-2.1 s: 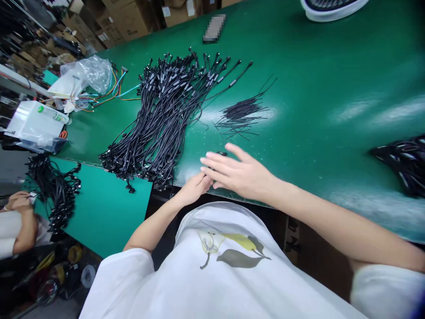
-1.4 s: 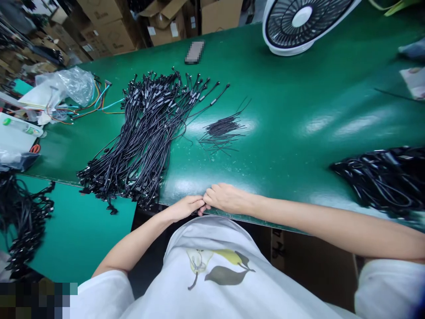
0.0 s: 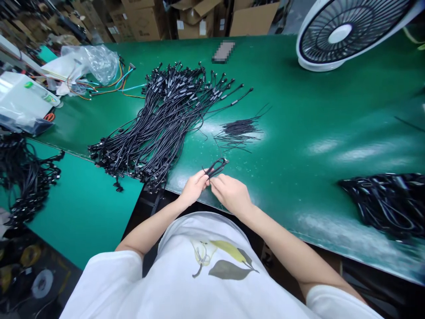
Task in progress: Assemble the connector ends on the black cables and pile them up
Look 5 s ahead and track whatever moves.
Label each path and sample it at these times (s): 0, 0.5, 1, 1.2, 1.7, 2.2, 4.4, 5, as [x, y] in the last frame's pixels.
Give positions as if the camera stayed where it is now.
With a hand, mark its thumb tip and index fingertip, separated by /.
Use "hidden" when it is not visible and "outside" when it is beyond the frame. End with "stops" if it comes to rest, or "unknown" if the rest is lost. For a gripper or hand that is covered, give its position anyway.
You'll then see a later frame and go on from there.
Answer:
black cable with connectors: [215, 168] [221, 175] [216, 174] [215, 173] [199, 164] [200, 174] hidden hidden
black twist tie: [208, 175] hidden hidden hidden [198, 167] [201, 175] hidden hidden
left hand: [210, 175]/[214, 172] [210, 183]/[208, 188] [207, 181]/[217, 177] [206, 183]/[216, 178] [197, 162]/[202, 166] [194, 160]/[208, 172] [106, 140]/[111, 142] [41, 199]/[51, 196]
right hand: [212, 183]/[211, 185] [211, 188]/[208, 186] [211, 183]/[212, 185] [211, 182]/[211, 184] [201, 169]/[205, 176] [203, 176]/[209, 185] [241, 158]/[236, 156] [116, 121]/[118, 126]

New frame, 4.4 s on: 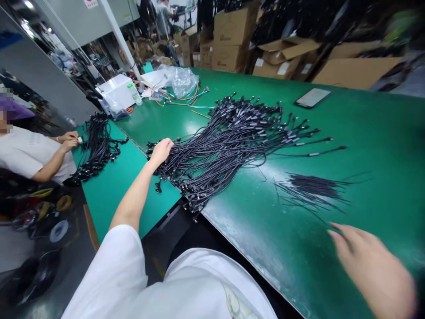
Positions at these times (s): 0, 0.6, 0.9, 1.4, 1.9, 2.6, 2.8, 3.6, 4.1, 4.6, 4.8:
black cable with connectors: hidden [167, 151] [199, 114] [260, 198] [253, 179] [245, 185] [252, 221] [272, 240] [275, 249] [279, 263] [275, 259]
left hand: [172, 143]/[174, 146] [119, 176]/[123, 175] [138, 179]/[139, 185] [253, 230]/[258, 222] [210, 168]/[221, 163] [209, 187]/[216, 181] [251, 212]/[257, 210] [273, 237]/[251, 246] [285, 265]/[267, 265] [287, 256]/[283, 263] [288, 256]/[280, 264]
right hand: [324, 229]/[310, 220] [201, 136]/[197, 140] [239, 65]/[244, 66] [267, 239]/[264, 242] [338, 240]/[318, 225] [312, 246]/[306, 245] [269, 261]/[276, 274] [280, 220]/[271, 220] [280, 227]/[266, 232] [294, 216]/[282, 222] [284, 219]/[274, 220]

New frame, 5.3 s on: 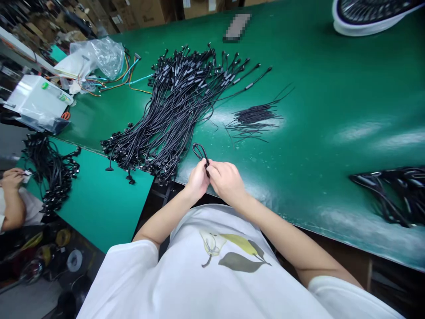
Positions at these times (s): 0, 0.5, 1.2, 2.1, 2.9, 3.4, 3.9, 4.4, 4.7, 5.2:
black cable with connectors: [203, 158] [221, 164] [213, 192] [213, 156] [216, 161] [218, 164] [207, 168] [217, 163] [218, 167] [210, 165]
black twist tie: hidden hidden hidden [224, 142] hidden hidden [206, 169] [218, 166] [220, 168] [211, 166]
left hand: [206, 159]/[210, 162] [224, 179]/[219, 182] [227, 181]/[223, 191] [212, 161]/[217, 166] [216, 173]/[213, 177] [216, 166]/[215, 174] [200, 154]/[217, 172] [218, 171]/[219, 171] [222, 175]/[224, 160] [212, 160]/[213, 160]
right hand: [210, 174]/[205, 169] [215, 181]/[208, 169] [223, 184]/[229, 184] [233, 143]/[233, 145] [216, 173]/[214, 171] [217, 174]/[218, 177] [211, 170]/[212, 176] [220, 163]/[222, 172] [218, 164]/[226, 174] [224, 166]/[229, 181]

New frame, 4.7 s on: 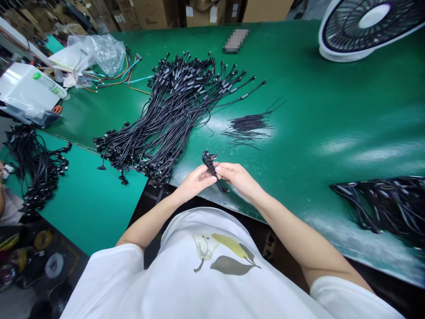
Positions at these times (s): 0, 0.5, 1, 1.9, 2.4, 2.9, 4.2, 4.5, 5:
black cable with connectors: [214, 170] [206, 168] [216, 160] [369, 196] hidden hidden hidden hidden hidden
black cable with connectors: hidden hidden hidden hidden hidden hidden [151, 63] [160, 138] [177, 144]
black twist tie: [215, 172] [207, 169] hidden hidden hidden hidden hidden hidden hidden
left hand: [218, 179]/[219, 164] [208, 163]/[209, 163] [216, 157]/[225, 165] [218, 172]/[218, 168] [166, 152]/[168, 150] [149, 151]/[152, 148] [67, 163]/[74, 168] [126, 165]/[134, 161] [143, 152]/[152, 154]
right hand: [214, 168]/[221, 178] [219, 170]/[224, 185] [223, 178]/[225, 160] [371, 201]/[376, 204] [288, 175]/[287, 171] [184, 139]/[179, 139] [200, 17]/[191, 34] [199, 147]/[198, 149] [235, 143]/[231, 144]

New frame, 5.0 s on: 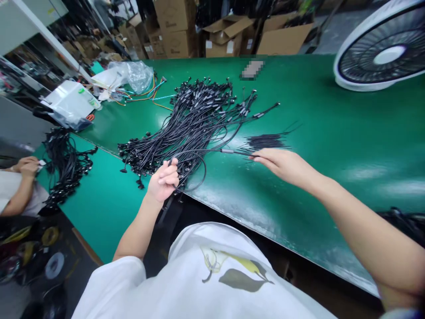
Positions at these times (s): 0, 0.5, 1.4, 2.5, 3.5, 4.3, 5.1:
black cable with connectors: [199, 155] [197, 164] [224, 187] [226, 180] [237, 178] [224, 176] [244, 188]
black twist tie: hidden hidden hidden [268, 165] hidden [221, 182] hidden
left hand: [168, 159]/[177, 162] [180, 161]/[186, 163] [224, 188]/[218, 202] [231, 187]/[226, 195] [233, 188]/[233, 193] [220, 179]/[225, 182] [247, 192]/[242, 203]
right hand: [255, 159]/[250, 159] [243, 188]/[235, 190] [230, 166]/[222, 170] [265, 164]/[267, 166] [231, 197]/[225, 191] [222, 183]/[224, 191] [252, 191]/[252, 201]

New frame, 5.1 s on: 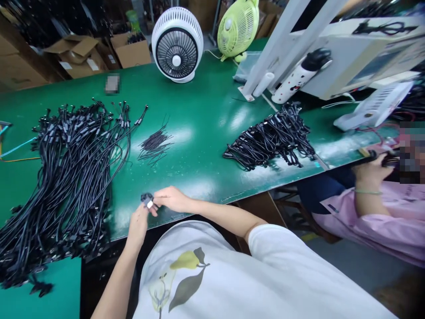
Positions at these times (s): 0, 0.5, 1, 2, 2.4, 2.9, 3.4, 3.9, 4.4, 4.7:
black cable with connectors: [147, 200] [153, 189] [153, 191] [175, 200] [170, 193] hidden hidden hidden hidden hidden
black cable with connectors: hidden hidden hidden hidden hidden hidden hidden hidden [36, 195] [86, 212]
left hand: [150, 204]/[156, 213] [163, 188]/[164, 184] [164, 190]/[163, 190] [174, 196]/[176, 193] [176, 196]/[178, 191] unknown
right hand: [154, 198]/[160, 206] [162, 195]/[164, 191] [164, 199]/[164, 191] [244, 161]/[243, 153] [183, 201]/[179, 186] unknown

